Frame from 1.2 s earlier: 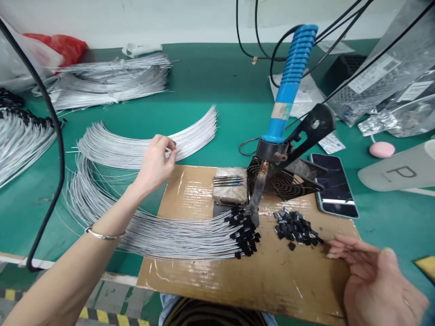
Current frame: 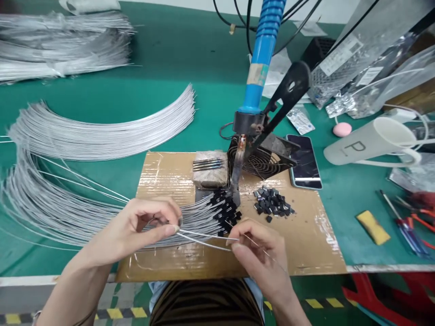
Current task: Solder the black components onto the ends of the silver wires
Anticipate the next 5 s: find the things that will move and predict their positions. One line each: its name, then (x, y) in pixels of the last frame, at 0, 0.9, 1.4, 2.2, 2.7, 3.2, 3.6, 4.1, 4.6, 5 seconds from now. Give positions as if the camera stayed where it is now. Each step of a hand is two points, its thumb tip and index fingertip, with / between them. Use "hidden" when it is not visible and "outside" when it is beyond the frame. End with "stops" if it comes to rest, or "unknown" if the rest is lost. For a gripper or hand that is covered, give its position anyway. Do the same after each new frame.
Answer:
small bunch of silver wires: (126, 200) (132, 200) (132, 195) (141, 196) (142, 196) (136, 195) stops
thin solder wire: (262, 249) (256, 245) hidden hidden (255, 240) (257, 231) (257, 233) (257, 230) (258, 229) (260, 227)
left hand: (175, 225)/(170, 238) (219, 237)/(222, 237) (221, 217)/(217, 229) (220, 221)/(217, 227) (223, 225)/(219, 235) (220, 219)/(217, 226) (219, 218)/(218, 228) (220, 220)/(220, 233) (221, 218)/(221, 231) (220, 218)/(221, 226)
right hand: (228, 241)/(232, 251) (234, 235)/(236, 249) (304, 241)/(256, 249) (260, 222)/(244, 231) (229, 227)/(232, 241) (233, 217)/(223, 213) (230, 221)/(224, 215) (232, 220)/(226, 224) (236, 218)/(229, 223) (235, 216)/(228, 219)

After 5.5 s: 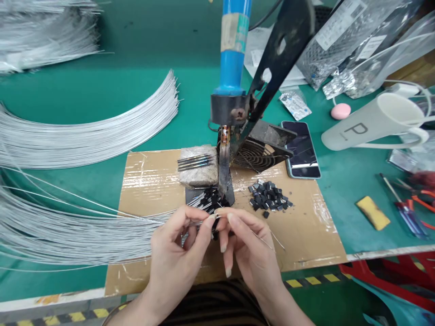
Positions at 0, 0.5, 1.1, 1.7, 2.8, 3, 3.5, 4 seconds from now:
left hand: (208, 219)/(207, 224) (208, 221)/(208, 225) (211, 226)/(215, 235) (212, 225)/(214, 234) (212, 229)/(215, 235) (213, 226)/(215, 232) (212, 226)/(213, 230) (210, 221)/(210, 224)
right hand: (229, 217)/(218, 215) (222, 220)/(214, 220) (225, 225)/(224, 234) (226, 223)/(224, 232) (227, 222)/(227, 233) (228, 222)/(226, 232) (229, 222)/(222, 227) (259, 214)/(230, 219)

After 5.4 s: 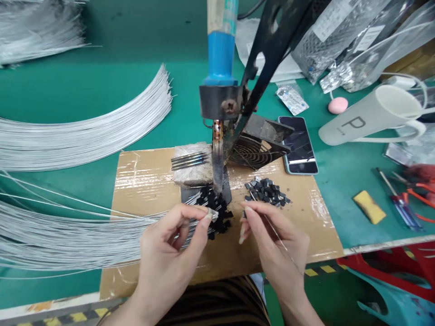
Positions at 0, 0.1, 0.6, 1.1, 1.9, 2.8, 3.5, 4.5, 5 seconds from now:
small bunch of silver wires: (99, 210) (100, 209) (102, 208) (103, 208) (104, 199) (104, 191) (101, 191) stops
small black component: (244, 214) (236, 215) (220, 218) (220, 218) (217, 203) stops
thin solder wire: (275, 232) (271, 234) (256, 233) (261, 236) (259, 239) (260, 233) (260, 233) (257, 236) (257, 237)
left hand: (202, 218)/(204, 222) (204, 219)/(207, 223) (211, 223)/(213, 228) (212, 219)/(214, 225) (211, 204)/(210, 211) (210, 198)/(210, 204) stops
right hand: (248, 210)/(242, 207) (240, 211)/(235, 209) (224, 216)/(220, 213) (245, 215)/(226, 202) (236, 217)/(242, 230) (236, 211)/(244, 226) (236, 211)/(243, 225) stops

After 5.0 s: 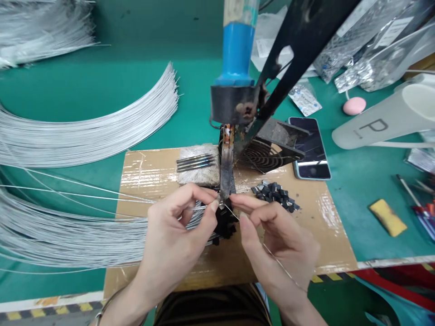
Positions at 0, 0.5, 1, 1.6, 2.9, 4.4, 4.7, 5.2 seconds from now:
right hand: (241, 218)/(247, 233) (240, 220)/(244, 233) (239, 221)/(243, 234) (238, 221)/(243, 234) (237, 221)/(240, 231) stops

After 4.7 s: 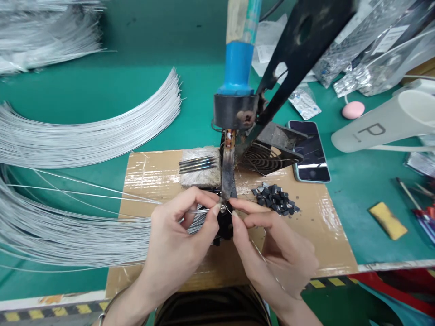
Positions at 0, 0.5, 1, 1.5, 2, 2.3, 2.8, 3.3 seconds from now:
thin solder wire: (259, 252) (259, 252) (259, 251) (258, 251) (258, 252) (258, 251) (258, 251) (278, 248)
right hand: (237, 220)/(239, 229) (237, 220)/(239, 230) (237, 218)/(238, 228) (237, 220)/(237, 230) (237, 218)/(239, 229) (236, 217)/(237, 226) (237, 217)/(238, 227) (254, 215)/(256, 218)

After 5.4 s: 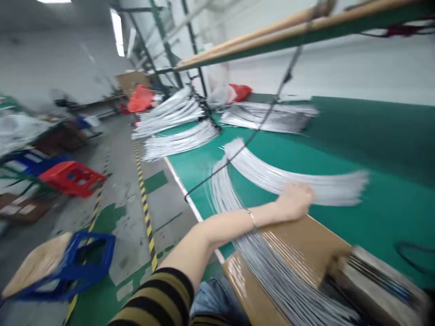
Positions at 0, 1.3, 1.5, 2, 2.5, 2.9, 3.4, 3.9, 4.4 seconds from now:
small bunch of silver wires: hidden (263, 227) (271, 236) (274, 234) (275, 230) (287, 236) (292, 239) stops
left hand: (313, 206)/(311, 198) (319, 309)/(302, 309) (325, 311)/(301, 312) (320, 314)/(301, 316) outside outside outside stops

